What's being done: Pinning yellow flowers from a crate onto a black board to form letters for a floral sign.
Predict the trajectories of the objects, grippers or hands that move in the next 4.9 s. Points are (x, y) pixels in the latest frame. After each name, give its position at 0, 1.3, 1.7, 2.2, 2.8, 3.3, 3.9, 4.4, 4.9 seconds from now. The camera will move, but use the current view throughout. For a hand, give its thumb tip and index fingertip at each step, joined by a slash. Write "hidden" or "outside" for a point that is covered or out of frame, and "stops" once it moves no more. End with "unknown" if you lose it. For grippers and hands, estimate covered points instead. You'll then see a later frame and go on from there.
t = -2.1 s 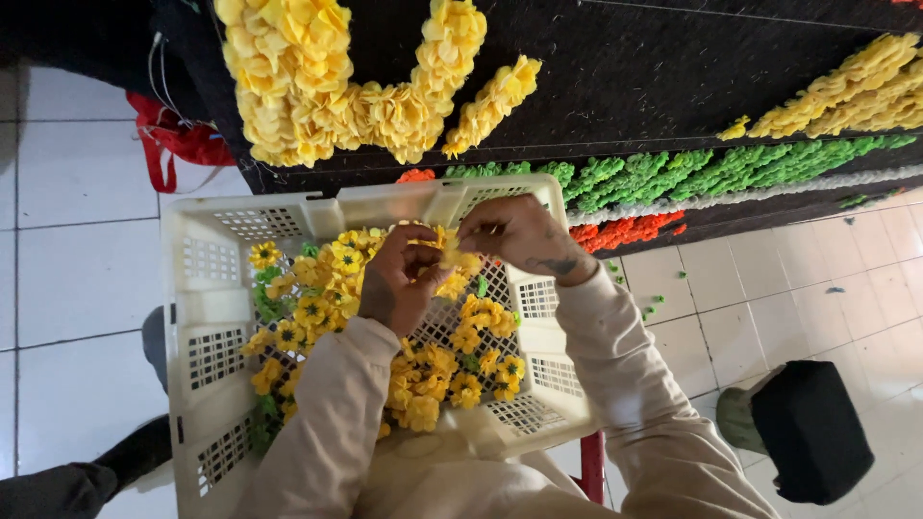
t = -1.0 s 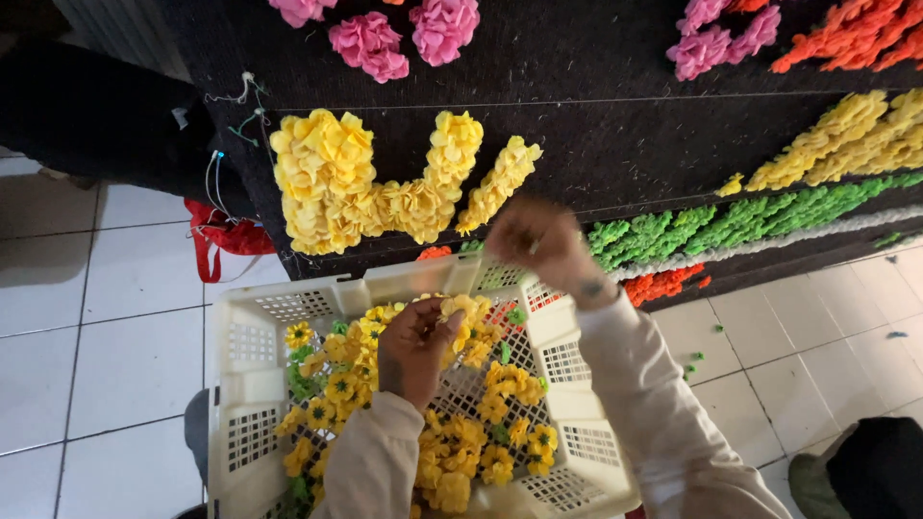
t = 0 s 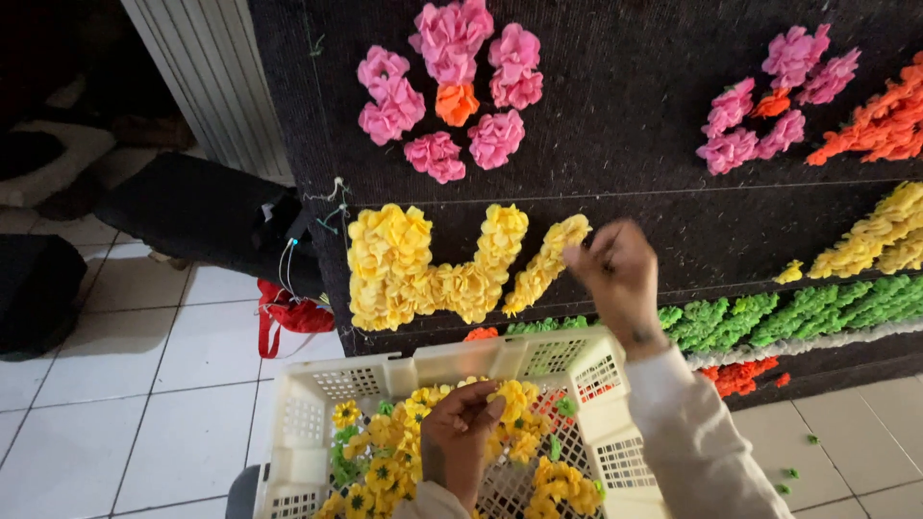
yellow fabric flower: (508, 396) (583, 222) stops
yellow fabric flower: hidden hidden hidden (490, 393) (550, 350) (535, 315) stops
yellow fabric flower: hidden hidden hidden hidden (470, 406) (472, 404) (491, 438) (511, 401) (557, 326)
left hand: (502, 400)/(498, 386) (487, 428)/(486, 419) (482, 411)/(484, 401) (492, 400)/(486, 393) (490, 398)/(489, 393) (487, 398)/(488, 390) (491, 410)/(498, 413) (482, 413)/(487, 391) (476, 411)/(470, 403)
right hand: (566, 249)/(594, 256) (580, 217)/(590, 220) (580, 224)/(585, 230) (551, 294)/(554, 292) (557, 347)/(545, 337) (547, 314)/(543, 304) (505, 432)/(489, 426) (512, 397)/(506, 394) (555, 322)/(559, 317)

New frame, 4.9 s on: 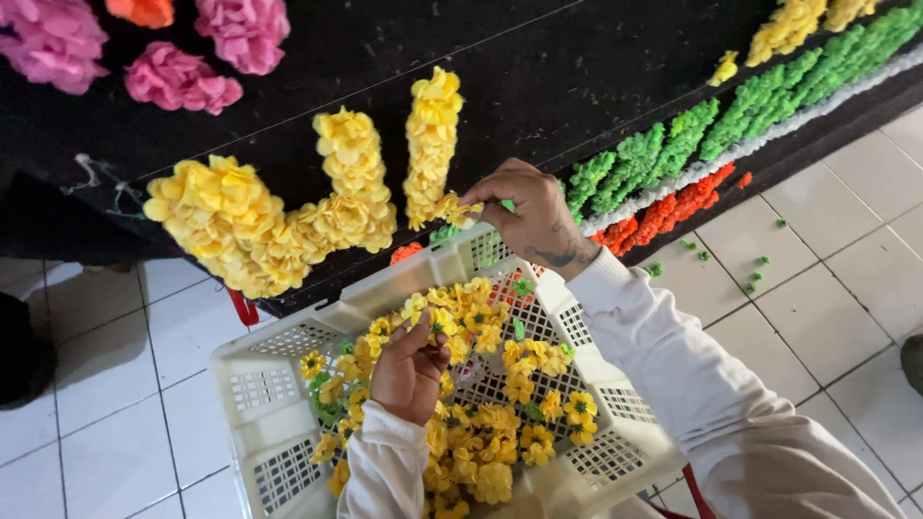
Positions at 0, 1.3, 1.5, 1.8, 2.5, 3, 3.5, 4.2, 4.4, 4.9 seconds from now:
yellow fabric flower: (414, 307) (469, 189) (463, 171) (459, 172) hidden hidden hidden hidden hidden hidden
yellow fabric flower: hidden (429, 310) (438, 306) (431, 300) (479, 168) (467, 169) hidden hidden hidden hidden
yellow fabric flower: hidden hidden hidden hidden hidden (441, 305) (481, 198) (482, 166) (477, 147) hidden
yellow fabric flower: hidden hidden hidden hidden hidden hidden (412, 326) (407, 325) (407, 326) (409, 305)
left hand: (426, 317)/(425, 310) (411, 305)/(436, 299) (433, 314)/(422, 298) (443, 306)/(419, 293) (446, 365)/(447, 360) (458, 316)/(441, 296) (435, 314)/(427, 298) (424, 317)/(420, 299) (423, 321)/(414, 294) (410, 317)/(402, 305)
right hand: (463, 208)/(465, 201) (472, 189)/(467, 179) (460, 174)/(473, 164) (439, 310)/(438, 297) (477, 169)/(471, 160) (446, 298)/(449, 293) (486, 219)/(491, 207) (485, 158)/(483, 149) (471, 146)/(483, 140) (444, 315)/(433, 293)

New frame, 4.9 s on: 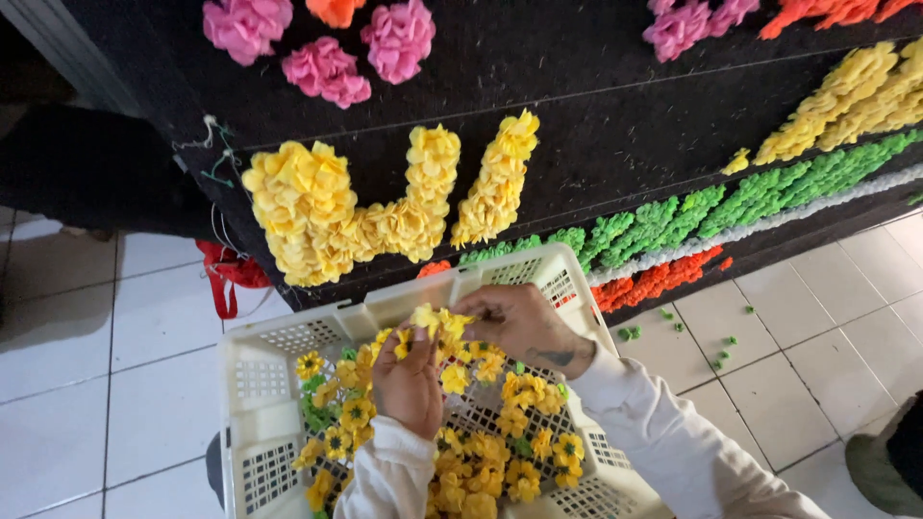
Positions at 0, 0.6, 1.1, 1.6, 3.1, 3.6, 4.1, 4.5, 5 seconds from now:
yellow fabric flower: (453, 326) (534, 200) (522, 184) (518, 161) hidden hidden hidden hidden hidden
yellow fabric flower: (424, 319) (424, 318) (431, 321) (436, 320) (463, 338) (543, 178) (537, 145) (528, 146) hidden
yellow fabric flower: hidden hidden hidden hidden hidden (435, 336) (450, 341) (489, 265) (551, 148)
left hand: (423, 331)/(417, 318) (422, 329)/(416, 323) (425, 329)/(422, 328) (434, 327)/(428, 319) (444, 338)/(452, 322) (449, 340)/(433, 310) (461, 341)/(450, 327) (482, 371)/(477, 347) (473, 410)/(476, 414)
right hand: (461, 333)/(454, 310) (539, 195)/(540, 188) (515, 180)/(531, 177) (513, 157)/(546, 165) (479, 338)/(458, 317) (561, 168)/(557, 163) (534, 138)/(555, 141) (483, 304)/(476, 304) (547, 154)/(550, 138)

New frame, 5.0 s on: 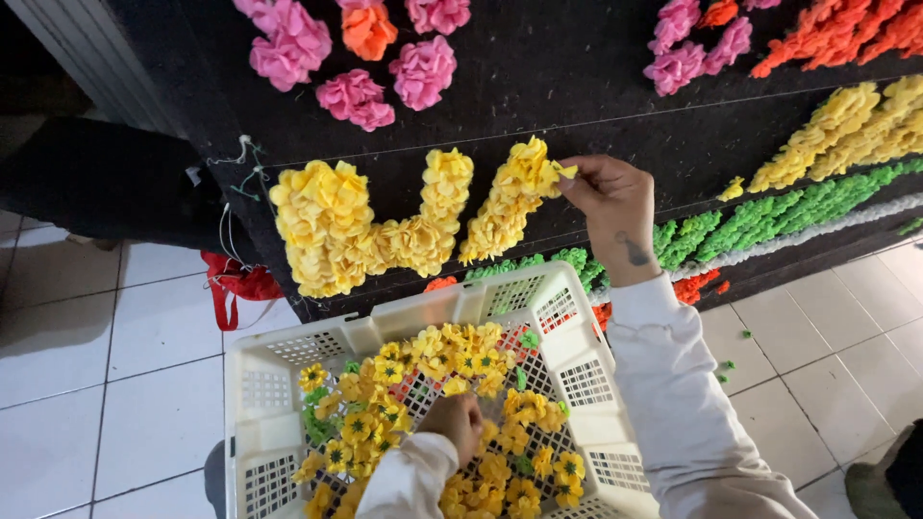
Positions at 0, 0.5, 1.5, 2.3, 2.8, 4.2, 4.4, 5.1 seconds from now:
yellow fabric flower: (560, 172) (555, 140) hidden hidden hidden hidden hidden hidden
yellow fabric flower: hidden (466, 366) (468, 362) (506, 365) (573, 318) (569, 234) (569, 234) hidden
yellow fabric flower: hidden hidden hidden hidden hidden (524, 374) (537, 373) (572, 270)
left hand: (477, 428)/(479, 432) (459, 381)/(469, 344) (474, 356)/(477, 339) (495, 372)/(486, 373) (464, 384)/(467, 378) (513, 373)/(517, 371) (523, 373)/(539, 380) (545, 441)/(545, 435)
right hand: (556, 177)/(559, 163) (554, 145)/(555, 152) (538, 147)/(563, 165) (504, 370)/(505, 358) (561, 325)/(559, 306) (543, 341)/(552, 322) (544, 371)/(538, 366) (594, 262)/(586, 260)

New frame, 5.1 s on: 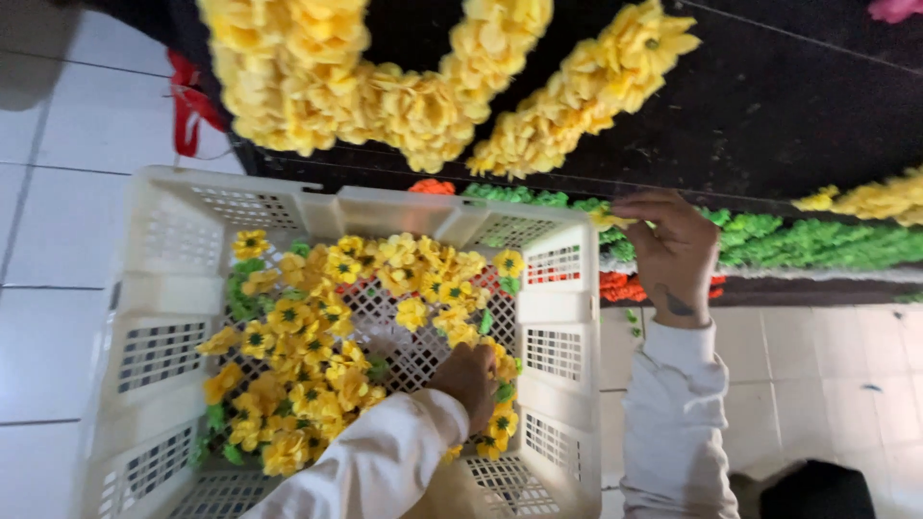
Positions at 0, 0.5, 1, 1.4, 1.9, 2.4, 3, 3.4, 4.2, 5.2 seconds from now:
yellow fabric flower: (606, 219) (621, 184) (606, 167) (606, 167) (606, 167) (606, 167) (606, 167) (606, 167) hidden hidden
yellow fabric flower: hidden (493, 333) (505, 295) (636, 195) (625, 164) (624, 159) hidden hidden hidden hidden
yellow fabric flower: hidden hidden hidden (484, 316) (486, 316) (512, 308) (619, 157) (614, 150) hidden hidden
yellow fabric flower: hidden hidden hidden hidden hidden hidden hidden (459, 373) (638, 157) (612, 141)
yellow fabric flower: hidden hidden hidden hidden hidden hidden hidden hidden (495, 298) (634, 152)
left hand: (487, 384)/(489, 378) (512, 337)/(507, 336) (508, 305)/(484, 303) (498, 317)/(491, 300) (501, 314)/(494, 303) (516, 324)/(503, 299) (421, 444)/(434, 429) (442, 375)/(441, 387) (504, 300)/(503, 284) (465, 332)/(468, 337)
right hand: (623, 219)/(616, 213) (630, 179)/(624, 172) (520, 298)/(516, 270) (637, 192)/(641, 184) (632, 163)/(649, 159) (524, 309)/(519, 303) (629, 156)/(625, 146) (522, 303)/(512, 291) (631, 154)/(641, 147) (642, 141)/(647, 135)

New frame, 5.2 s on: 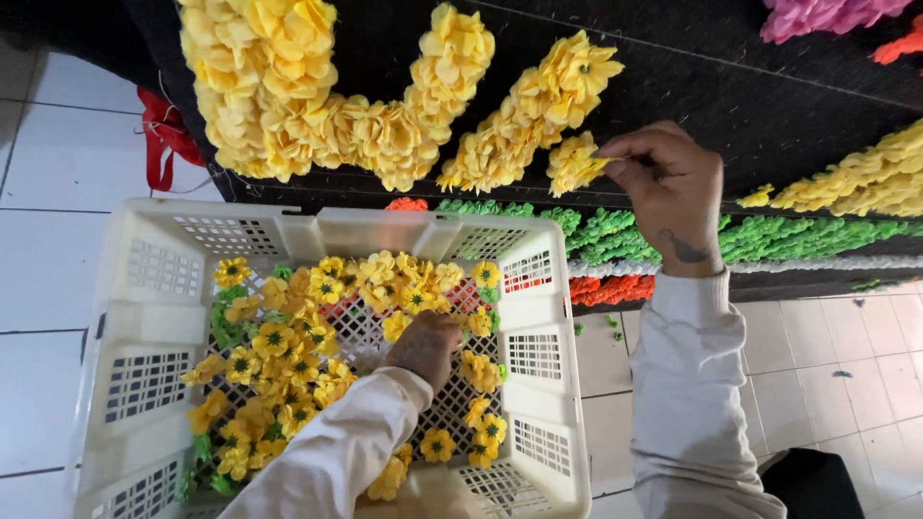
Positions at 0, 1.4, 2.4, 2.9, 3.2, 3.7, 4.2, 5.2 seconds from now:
yellow fabric flower: hidden (439, 330) (595, 147) (590, 122) (590, 122) (590, 122) (590, 122) hidden
handful of yellow fabric flowers: hidden hidden hidden hidden hidden (422, 335) (403, 302) (438, 337)
left hand: (452, 344)/(455, 349) (415, 288)/(428, 297) (398, 285)/(416, 297) (373, 267)/(391, 275) (334, 244)/(349, 249) (462, 324)/(451, 291) (417, 285)/(374, 267) (452, 293)/(450, 282)
right hand: (601, 155)/(604, 149) (585, 129)/(602, 132) (596, 147)/(597, 136) (470, 306)/(461, 294) (359, 472)/(350, 428) (422, 346)/(424, 283) (467, 299)/(473, 284) (584, 101)/(590, 101)

